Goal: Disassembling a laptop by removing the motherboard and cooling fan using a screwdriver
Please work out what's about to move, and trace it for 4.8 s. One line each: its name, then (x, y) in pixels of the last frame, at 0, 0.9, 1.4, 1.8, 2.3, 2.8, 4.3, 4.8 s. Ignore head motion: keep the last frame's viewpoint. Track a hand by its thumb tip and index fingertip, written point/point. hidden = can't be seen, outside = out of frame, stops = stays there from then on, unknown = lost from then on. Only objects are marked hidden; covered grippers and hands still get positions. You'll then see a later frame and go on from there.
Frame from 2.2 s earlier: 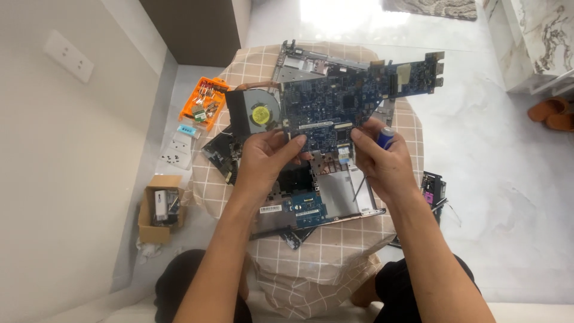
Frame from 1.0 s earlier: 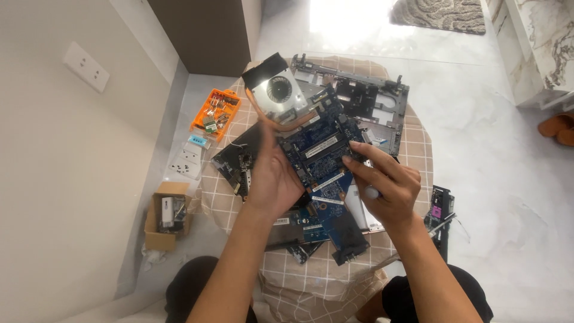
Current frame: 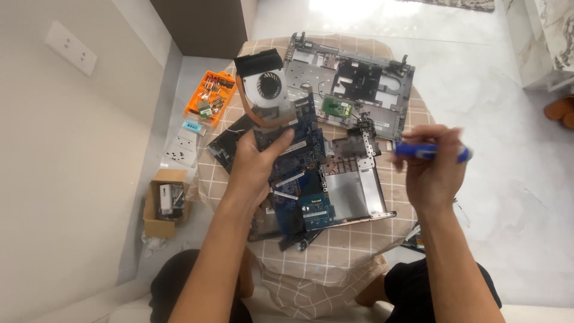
blue laptop motherboard with cooling fan: (289, 151) (295, 152) (292, 149) (293, 137) (297, 133) (296, 139) (284, 137) (285, 137)
blue-handled screwdriver: (414, 151) (370, 142) (365, 134) (367, 116) (363, 118) (365, 125) (353, 118) (354, 120)
left hand: (293, 131)/(289, 122) (295, 135)/(296, 118) (293, 126)/(296, 105) (297, 120)/(304, 116) (294, 115)/(303, 117) (296, 120)/(306, 125) (287, 120)/(290, 113) (285, 120)/(287, 110)
right hand: (457, 131)/(415, 136) (379, 137)/(365, 132) (371, 130)/(370, 129) (379, 102)/(369, 120) (374, 108)/(367, 129) (371, 114)/(368, 136) (378, 111)/(372, 106) (378, 115)/(370, 118)

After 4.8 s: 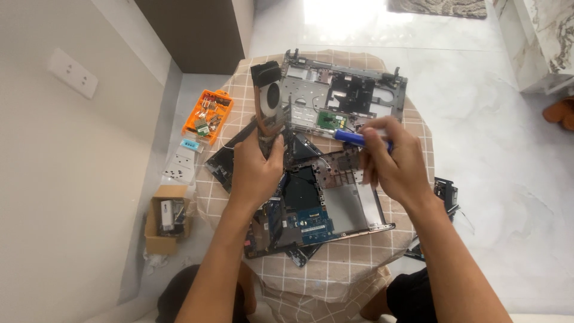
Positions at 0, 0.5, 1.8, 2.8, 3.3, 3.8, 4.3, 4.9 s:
left hand: (277, 139)/(279, 129) (275, 140)/(278, 128) (278, 140)/(274, 117) (281, 145)/(270, 119) (280, 145)/(269, 119) (280, 145)/(274, 120) (282, 138)/(280, 116) (281, 139)/(283, 121)
right hand: (368, 130)/(360, 133) (343, 154)/(352, 135) (356, 147)/(361, 137) (346, 160)/(365, 132) (361, 146)/(361, 134) (354, 147)/(357, 138) (357, 147)/(355, 135) (352, 153)/(364, 130)

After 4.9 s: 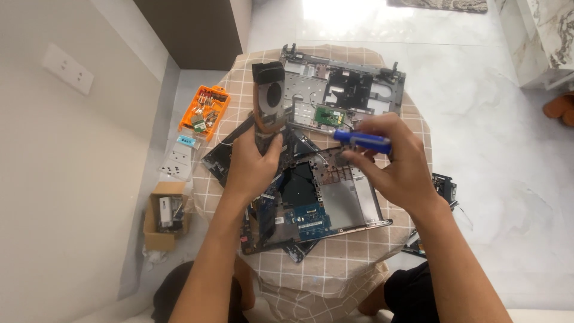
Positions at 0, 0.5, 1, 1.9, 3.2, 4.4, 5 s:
blue laptop motherboard with cooling fan: (275, 153) (274, 153) (275, 154) (274, 154) (306, 167) (311, 167) (285, 152)
blue-handled screwdriver: (343, 136) (342, 135) (341, 138) (338, 140) (371, 149) (365, 143) (345, 141)
left hand: (277, 135)/(279, 117) (276, 134)/(278, 121) (276, 135)/(282, 129) (275, 134)/(281, 121) (311, 150)/(306, 126) (312, 152)/(320, 153) (288, 136)/(283, 114)
right hand: (349, 149)/(360, 126) (359, 140)/(356, 132) (361, 140)/(360, 130) (355, 148)/(355, 138) (343, 139)/(328, 132) (342, 142)/(333, 137) (347, 144)/(348, 133)

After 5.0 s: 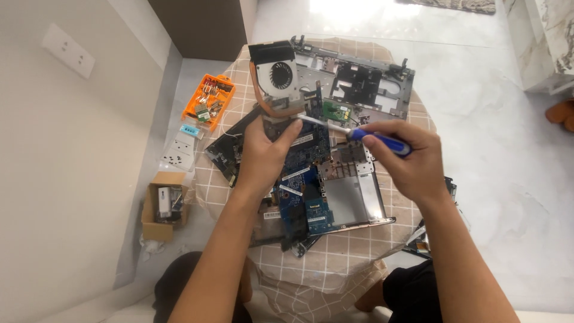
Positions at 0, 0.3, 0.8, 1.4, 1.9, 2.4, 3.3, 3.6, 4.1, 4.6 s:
blue laptop motherboard with cooling fan: (294, 144) (295, 145) (295, 144) (291, 143) (289, 143) (289, 143) (288, 143) (287, 141) (285, 142) (290, 169)
blue-handled screwdriver: (357, 135) (347, 137) (348, 137) (350, 142) (349, 144) (346, 150) (345, 149) (344, 148) (337, 153) (352, 182)
left hand: (298, 127)/(294, 105) (297, 127)/(289, 99) (299, 129)/(293, 105) (293, 126)/(297, 114) (290, 129)/(294, 115) (293, 130)/(295, 115) (291, 129)/(293, 114) (290, 128)/(290, 110) (286, 128)/(287, 111) (296, 157)/(301, 147)
right hand: (359, 138)/(361, 127) (349, 139)/(349, 131) (350, 139)/(347, 131) (353, 143)/(349, 137) (349, 148)/(348, 136) (343, 152)/(344, 149) (337, 152)/(347, 144) (347, 148)/(345, 148) (332, 160)/(338, 146) (346, 192)/(353, 176)

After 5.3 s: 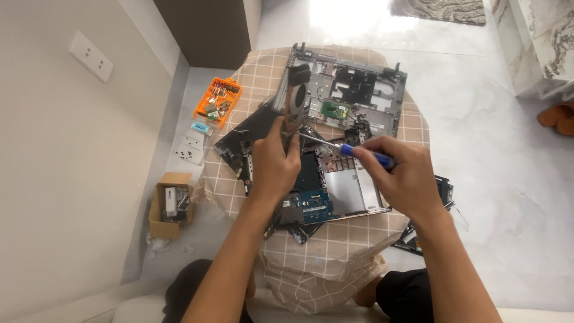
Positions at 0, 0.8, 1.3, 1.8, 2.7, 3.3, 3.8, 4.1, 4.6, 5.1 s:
left hand: (294, 134)/(297, 124) (285, 128)/(284, 113) (286, 130)/(285, 110) (286, 128)/(288, 113) (288, 128)/(287, 116) (289, 129)/(290, 116) (294, 130)/(294, 115) (295, 132)/(296, 119) stops
right hand: (352, 152)/(355, 155) (355, 157)/(361, 144) (351, 167)/(362, 152) (356, 158)/(361, 137) (365, 153)/(358, 151) (353, 159)/(351, 146) (366, 149)/(363, 141) (366, 151)/(362, 143) (362, 151)/(361, 143) (361, 156)/(359, 151)

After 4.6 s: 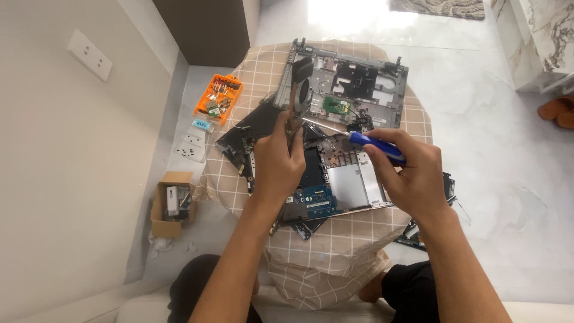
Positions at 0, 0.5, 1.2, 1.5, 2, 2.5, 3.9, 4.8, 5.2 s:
left hand: (298, 130)/(300, 116) (294, 126)/(298, 114) (297, 125)/(298, 113) (297, 124)/(298, 112) (296, 122)/(295, 111) (296, 124)/(298, 116) (290, 121)/(294, 116) (287, 122)/(293, 106) (288, 121)/(292, 104)
right hand: (367, 143)/(365, 135) (365, 148)/(364, 143) (361, 151)/(368, 132) (378, 139)/(373, 135) (371, 149)/(374, 131) (376, 148)/(382, 125) (370, 153)/(376, 134) (367, 152)/(377, 138) (372, 147)/(360, 149)

